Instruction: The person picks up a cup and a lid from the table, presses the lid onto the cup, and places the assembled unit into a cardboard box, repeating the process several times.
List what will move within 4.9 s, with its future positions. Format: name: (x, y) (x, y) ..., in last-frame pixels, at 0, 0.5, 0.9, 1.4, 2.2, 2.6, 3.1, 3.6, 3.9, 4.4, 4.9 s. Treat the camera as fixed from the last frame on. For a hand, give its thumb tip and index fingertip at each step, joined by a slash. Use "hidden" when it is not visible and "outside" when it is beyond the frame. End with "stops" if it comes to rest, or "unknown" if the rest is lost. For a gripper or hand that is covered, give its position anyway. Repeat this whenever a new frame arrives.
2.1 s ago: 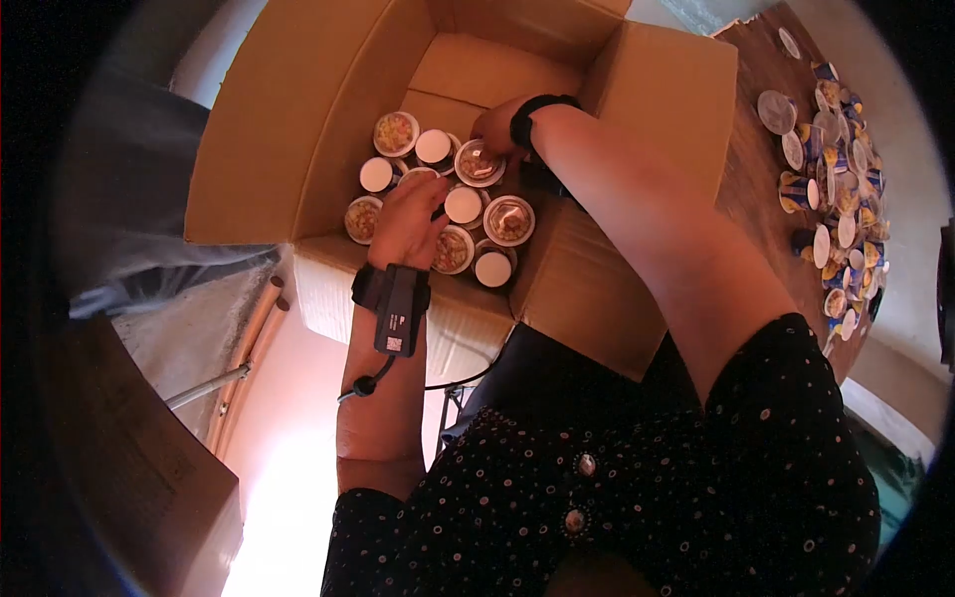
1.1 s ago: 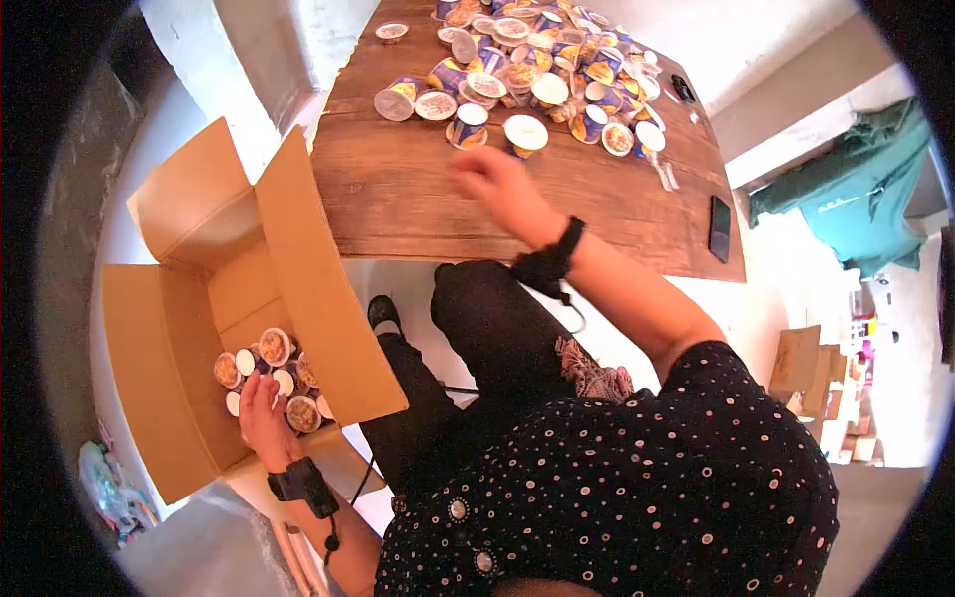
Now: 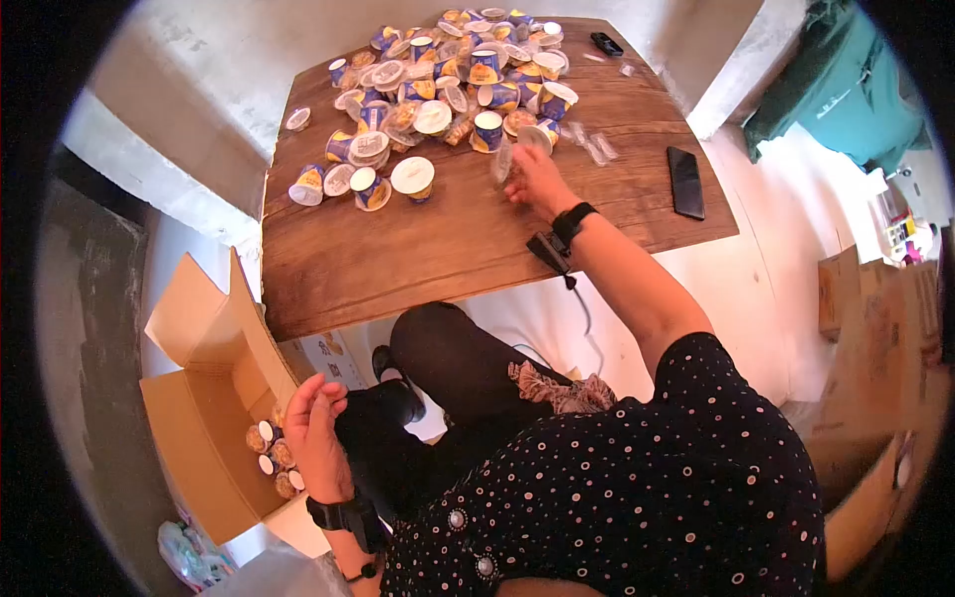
clear granola-filled lid: (503, 163) (490, 199) (498, 208) (498, 208) (496, 205) (482, 219) (458, 310) (455, 314) (451, 313) (436, 306) (407, 297)
blue and yellow yogurt cup: (413, 179) (413, 179) (413, 179) (413, 179) (413, 179) (413, 179) (413, 179) (413, 179) (413, 179) (413, 179) (424, 235)
small wrapped plastic spoon: (594, 152) (594, 152) (594, 152) (581, 166) (505, 199) (486, 214) (460, 303) (457, 314) (454, 313) (436, 301) (406, 293)
left hand: (321, 394)/(320, 377) (344, 402)/(345, 385) (360, 391)/(362, 375) (377, 387)/(379, 372) (379, 393)/(384, 378) (387, 369)/(390, 356) (457, 307)/(460, 288) (454, 312)/(455, 294) (449, 309)/(450, 290) (431, 299)/(429, 278) (401, 294)/(402, 275)
right hand: (514, 145)/(507, 155) (496, 183)/(487, 190) (547, 166)/(553, 158) (583, 171)/(591, 163) (508, 197)/(524, 188) (492, 213)/(503, 212) (469, 296)/(474, 287) (470, 314)/(470, 297) (465, 312)/(459, 287) (437, 184)/(439, 170) (440, 224)/(446, 223)

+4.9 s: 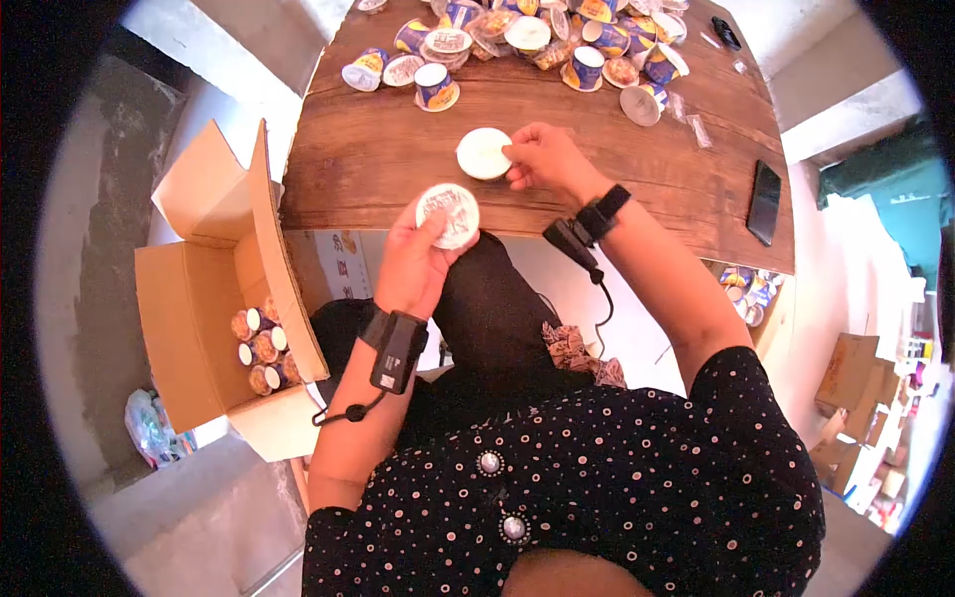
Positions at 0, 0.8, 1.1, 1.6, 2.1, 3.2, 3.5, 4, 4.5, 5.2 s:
clear granola-filled lid: (446, 216) (484, 194) (487, 169) (484, 171) (486, 167) (453, 184) (347, 250) (184, 357) (178, 343) (201, 351)
blue and yellow yogurt cup: (485, 154) (481, 165) (481, 165) (480, 172) (482, 170) (426, 207) (260, 350) (151, 439) (156, 389) (177, 373)
left hand: (442, 213)/(449, 192) (455, 192)/(470, 183) (457, 163)/(464, 163) (454, 171)/(456, 168) (476, 188)/(468, 152) (442, 218)/(422, 167) (315, 330)/(292, 261) (181, 405)/(168, 371) (173, 374)/(169, 351) (179, 356)/(196, 331)
right hand: (507, 147)/(513, 148) (512, 183)/(501, 183) (510, 149)/(506, 155) (506, 152)/(507, 157) (509, 158)/(497, 152) (483, 173)/(459, 175) (331, 241)/(328, 239) (154, 378)/(169, 349) (158, 366)/(174, 359) (215, 352)/(171, 372)

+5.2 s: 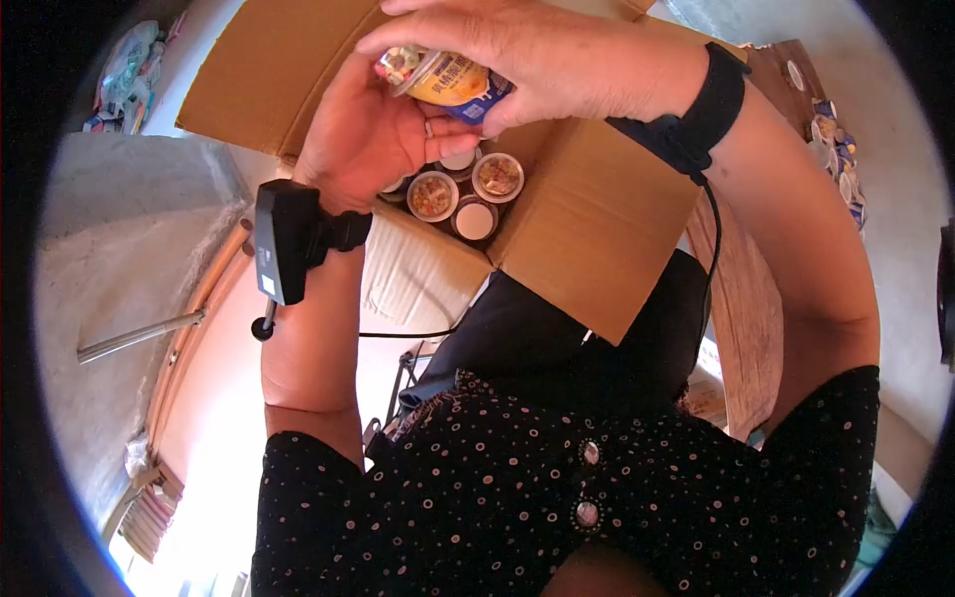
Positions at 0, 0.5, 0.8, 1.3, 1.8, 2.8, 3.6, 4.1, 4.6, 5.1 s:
clear granola-filled lid: (401, 66) (469, 22) (536, 82) (526, 118) (515, 142) hidden hidden hidden hidden hidden
blue and yellow yogurt cup: (458, 85) (480, 42) (542, 95) (533, 115) (520, 133) (551, 143) hidden hidden hidden hidden
blue and yellow yogurt cup: (802, 344) (802, 344) (802, 344) (802, 344) (802, 344) (802, 344) (803, 345) (780, 303) (773, 297) (773, 297)
left hand: (384, 32)/(469, 49) (408, 64)/(429, 80) (408, 115)/(410, 97) (406, 114)/(410, 96) (502, 173)/(508, 160) (520, 206)/(528, 182) (526, 291)/(554, 225) (654, 318)/(678, 262) (746, 383)/(755, 361) (755, 347)/(757, 336)
right hand: (467, 113)/(373, 40) (486, 65)/(445, 9) (544, 92)/(530, 71) (553, 112)/(533, 104) (533, 123)/(516, 108) (758, 252)/(760, 229) (801, 351)/(806, 357) (788, 316)/(781, 312) (795, 368)/(798, 377) (782, 363)/(778, 362)

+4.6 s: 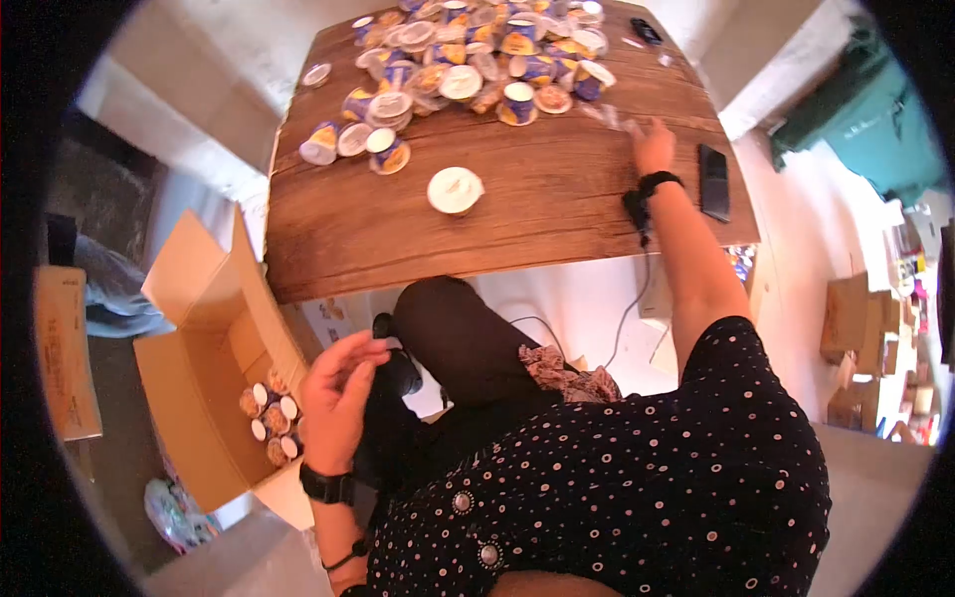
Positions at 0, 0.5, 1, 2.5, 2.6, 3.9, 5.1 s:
small wrapped plastic spoon: (634, 130) (591, 145) (437, 267) (446, 291) (447, 291) (446, 287) (459, 296)
left hand: (368, 364)/(367, 336) (366, 325)/(372, 308) (414, 281)/(427, 269) (428, 291)/(437, 283) (427, 290)/(436, 282) (422, 298)/(429, 290) (445, 297)/(439, 281)
right hand: (630, 126)/(649, 121) (593, 159)/(594, 162) (464, 254)/(464, 242) (515, 74)/(515, 69) (531, 79)/(530, 76) (480, 293)/(487, 290) (480, 298)/(487, 297)

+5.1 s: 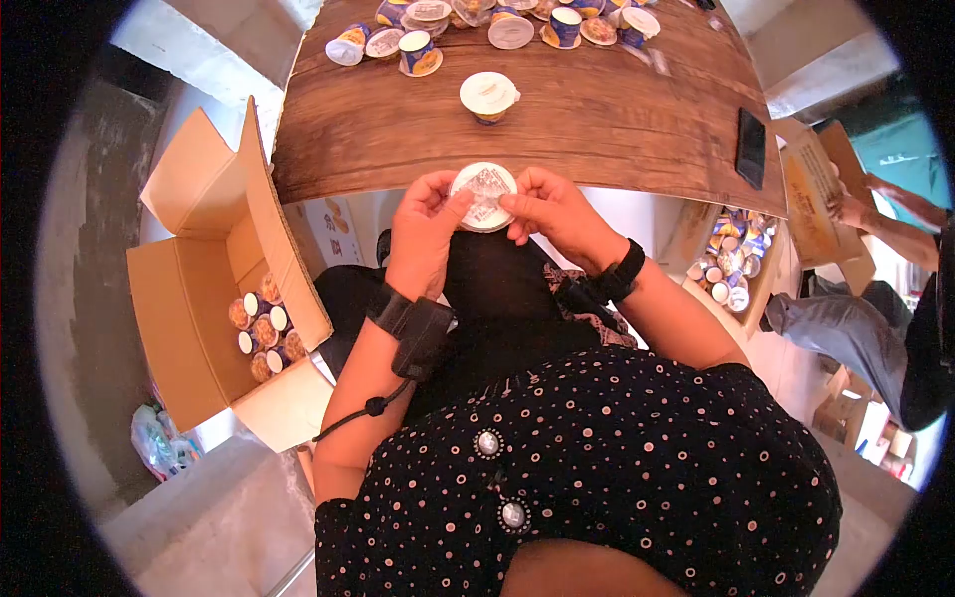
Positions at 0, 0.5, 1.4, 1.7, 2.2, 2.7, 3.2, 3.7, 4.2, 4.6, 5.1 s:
blue and yellow yogurt cup: (488, 97) (488, 97) (489, 101) (489, 101) (493, 97) (490, 97) (463, 116) (467, 138) (187, 256) (191, 303) (208, 288)
clear granola-filled lid: (483, 197) (490, 186) (489, 84) (489, 89) (486, 89) (484, 89) (443, 114) (429, 144) (175, 259) (183, 301) (201, 282)
left hand: (467, 194)/(462, 177) (473, 180)/(468, 170) (467, 90)/(467, 100) (466, 93)/(465, 98) (472, 92)/(469, 83) (468, 93)/(473, 90) (427, 100)/(454, 91) (393, 131)/(435, 109) (149, 274)/(169, 232) (169, 303)/(180, 292) (187, 274)/(202, 269)
right hand: (505, 200)/(512, 202) (513, 189)/(524, 185) (532, 89)/(523, 78) (528, 103)/(526, 84) (518, 105)/(514, 72) (509, 100)/(504, 73) (499, 122)/(499, 78) (471, 155)/(463, 112) (447, 209)/(434, 181) (426, 209)/(417, 208) (413, 205)/(407, 206)

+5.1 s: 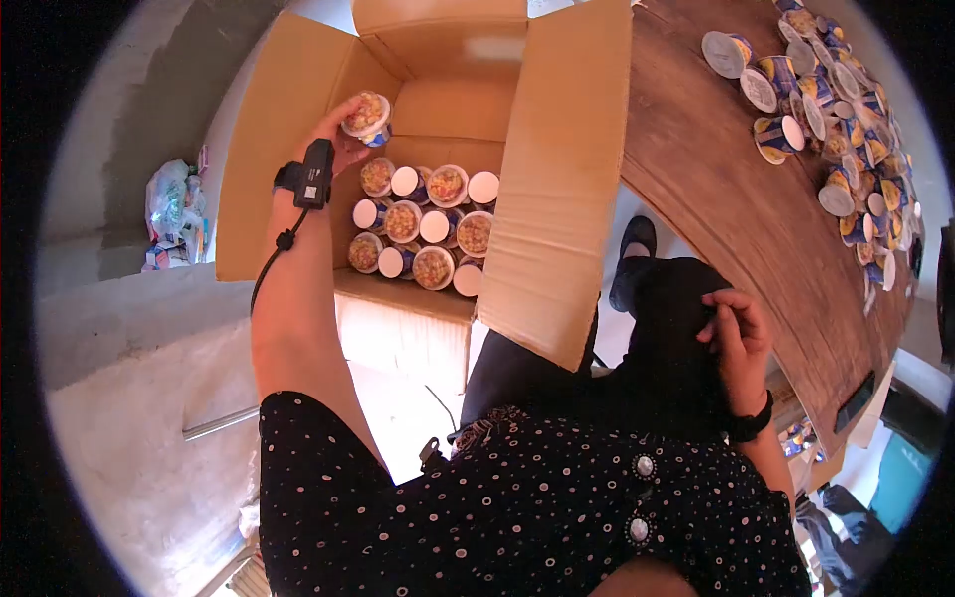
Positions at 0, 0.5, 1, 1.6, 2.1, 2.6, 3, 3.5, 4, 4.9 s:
blue and yellow yogurt cup: (370, 128) (377, 139) (404, 147) (431, 156) (390, 145) (388, 150) (402, 156) (435, 170) (517, 209) (517, 209)
clear granola-filled lid: (364, 113) (388, 117) (414, 131) (440, 145) (400, 136) (395, 144) (407, 146) (432, 153) stops
left hand: (356, 94)/(375, 101) (390, 92)/(399, 111) (442, 137)/(416, 131) (434, 146)/(430, 126) (408, 144)/(405, 118) (386, 149)/(400, 132) (412, 145)/(411, 118) (404, 105)/(402, 65) (695, 450)/(722, 398) (775, 354)/(778, 342)
right hand: (723, 309)/(715, 301) (720, 302)/(712, 295) (723, 299)/(715, 291) (728, 298)/(719, 290) (730, 297)/(721, 287) (731, 298)/(723, 287) (728, 298)/(720, 290) (752, 325)/(746, 313) (857, 317)/(864, 313) (873, 272)/(877, 261)

